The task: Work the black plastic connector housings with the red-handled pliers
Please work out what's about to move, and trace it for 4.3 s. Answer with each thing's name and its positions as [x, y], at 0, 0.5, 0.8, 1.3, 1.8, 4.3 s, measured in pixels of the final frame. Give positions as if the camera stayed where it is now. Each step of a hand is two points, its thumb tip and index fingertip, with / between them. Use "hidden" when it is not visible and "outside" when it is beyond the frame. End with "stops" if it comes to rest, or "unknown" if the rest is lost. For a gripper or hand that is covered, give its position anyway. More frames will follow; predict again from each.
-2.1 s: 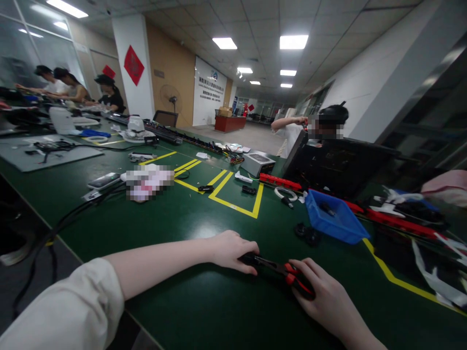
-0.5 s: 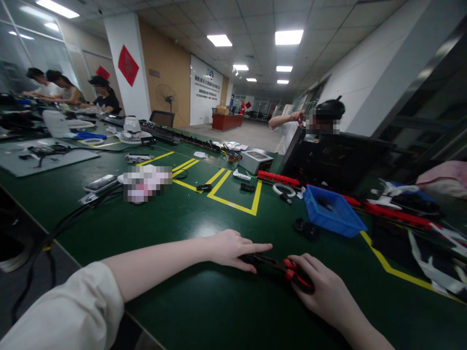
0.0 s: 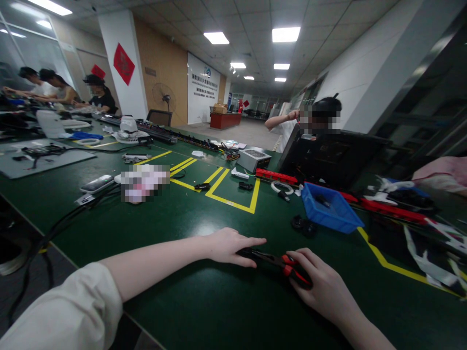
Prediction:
red-handled needle-nose pliers: [286, 264] [285, 265] [286, 265] [285, 265] [285, 263] [292, 254]
left hand: [254, 268]/[266, 240] [254, 267]/[260, 243] [252, 267]/[257, 248] [250, 264]/[257, 250] [248, 257]/[260, 250] [250, 258]/[255, 251]
right hand: [293, 273]/[285, 255] [293, 273]/[286, 256] [291, 275]/[285, 257] [287, 274]/[284, 254] [285, 276]/[283, 249] [294, 261]/[298, 243]

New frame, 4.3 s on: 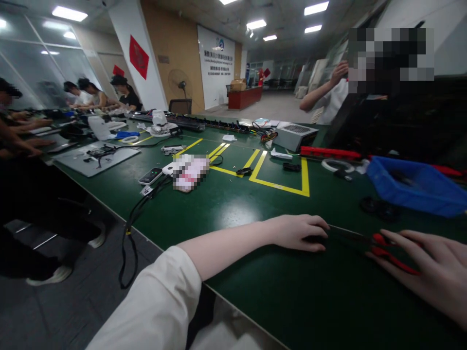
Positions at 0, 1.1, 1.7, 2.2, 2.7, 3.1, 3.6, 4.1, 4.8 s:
red-handled needle-nose pliers: [377, 246] [375, 243] [372, 242] [370, 241] [377, 241] [372, 250] [370, 256] stops
left hand: [324, 250]/[326, 241] [326, 252]/[323, 241] [322, 247]/[321, 239] [326, 250]/[322, 241] [327, 253]/[324, 245] [323, 253]/[324, 244] [323, 252]/[323, 244] [322, 253]/[334, 236] [328, 256]/[338, 228]
right hand: [384, 254]/[386, 233] [389, 255]/[389, 244] unknown

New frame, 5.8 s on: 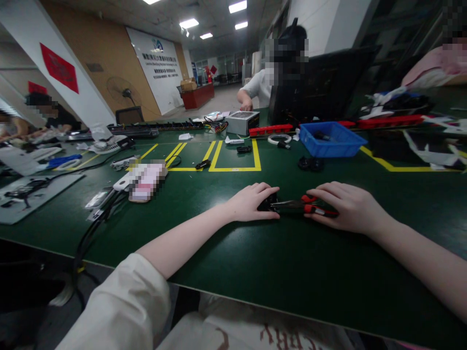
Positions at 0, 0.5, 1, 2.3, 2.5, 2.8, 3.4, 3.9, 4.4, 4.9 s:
left hand: [279, 217]/[282, 189] [280, 215]/[282, 191] [281, 216]/[283, 194] [282, 218]/[277, 193] [282, 221]/[271, 197] [280, 214]/[271, 202] [278, 214]/[276, 202] [279, 214]/[273, 206] stops
right hand: [310, 211]/[305, 196] [313, 206]/[307, 190] [320, 200]/[307, 187] [315, 208]/[307, 198] [315, 209]/[307, 199] [315, 208]/[308, 198] [316, 207]/[309, 196] [315, 205]/[308, 192] [316, 204]/[309, 192] [319, 200]/[308, 187]

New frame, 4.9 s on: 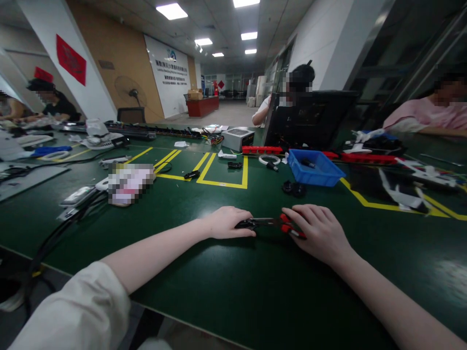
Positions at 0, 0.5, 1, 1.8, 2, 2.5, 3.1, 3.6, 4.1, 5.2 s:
red-handled needle-nose pliers: [283, 223] [284, 216] [256, 208] [259, 200] [257, 203] [258, 204] [257, 205] [258, 206] [258, 205] [263, 195]
black plastic connector housing: [245, 225] [246, 224] [246, 224] [238, 212] [238, 212] [239, 213] [239, 214] stops
left hand: [256, 236]/[248, 227] [257, 235]/[250, 225] [255, 230]/[250, 221] [248, 218]/[239, 212] [248, 218]/[238, 213] [249, 219]/[239, 213] [250, 222]/[240, 215] [250, 224]/[241, 216] [250, 223]/[242, 216] [363, 295]/[363, 281]
right hand: [293, 225]/[284, 211] [291, 214]/[282, 208] [256, 203]/[253, 203] [253, 202]/[260, 199] [253, 203]/[261, 202] [259, 195]/[261, 201] [257, 196]/[261, 203] [256, 198]/[262, 206] [258, 196]/[262, 204] [264, 187]/[268, 197]

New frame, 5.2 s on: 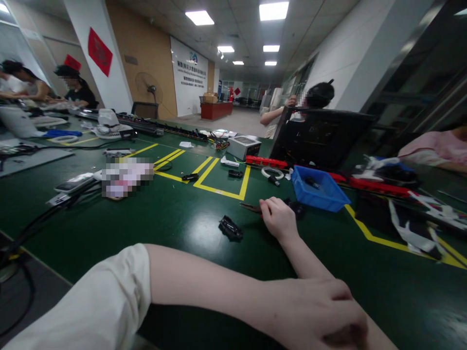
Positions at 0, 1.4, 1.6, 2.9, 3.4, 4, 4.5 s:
red-handled needle-nose pliers: [258, 209] [251, 218] [251, 219] [249, 222] stops
left hand: [350, 349]/[353, 332] [233, 232]/[235, 226] [233, 236]/[236, 228] [237, 238]/[235, 225] [237, 238]/[235, 226] [238, 239]/[234, 228] [238, 236]/[235, 226]
right hand: [261, 201]/[263, 212] [252, 209]/[254, 216] [253, 209]/[255, 216] [250, 212]/[256, 219] [250, 212]/[255, 220] [247, 214]/[254, 221] [246, 215]/[253, 222]

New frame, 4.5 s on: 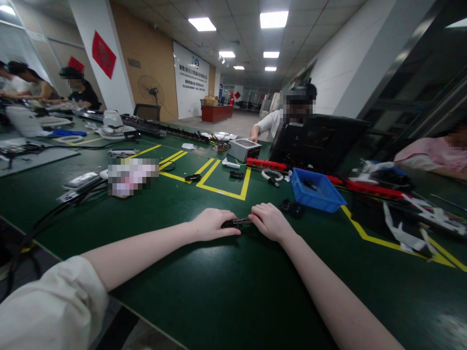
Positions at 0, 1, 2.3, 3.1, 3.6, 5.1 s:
left hand: [240, 233]/[237, 224] [240, 233]/[236, 224] [239, 233]/[240, 218] [236, 234]/[245, 219] [237, 232]/[242, 213] [236, 229]/[240, 222]
right hand: [248, 214]/[254, 221] [249, 212]/[254, 221] [249, 212]/[255, 221] [247, 214]/[255, 222] [247, 213]/[255, 222] [255, 204]/[259, 215]

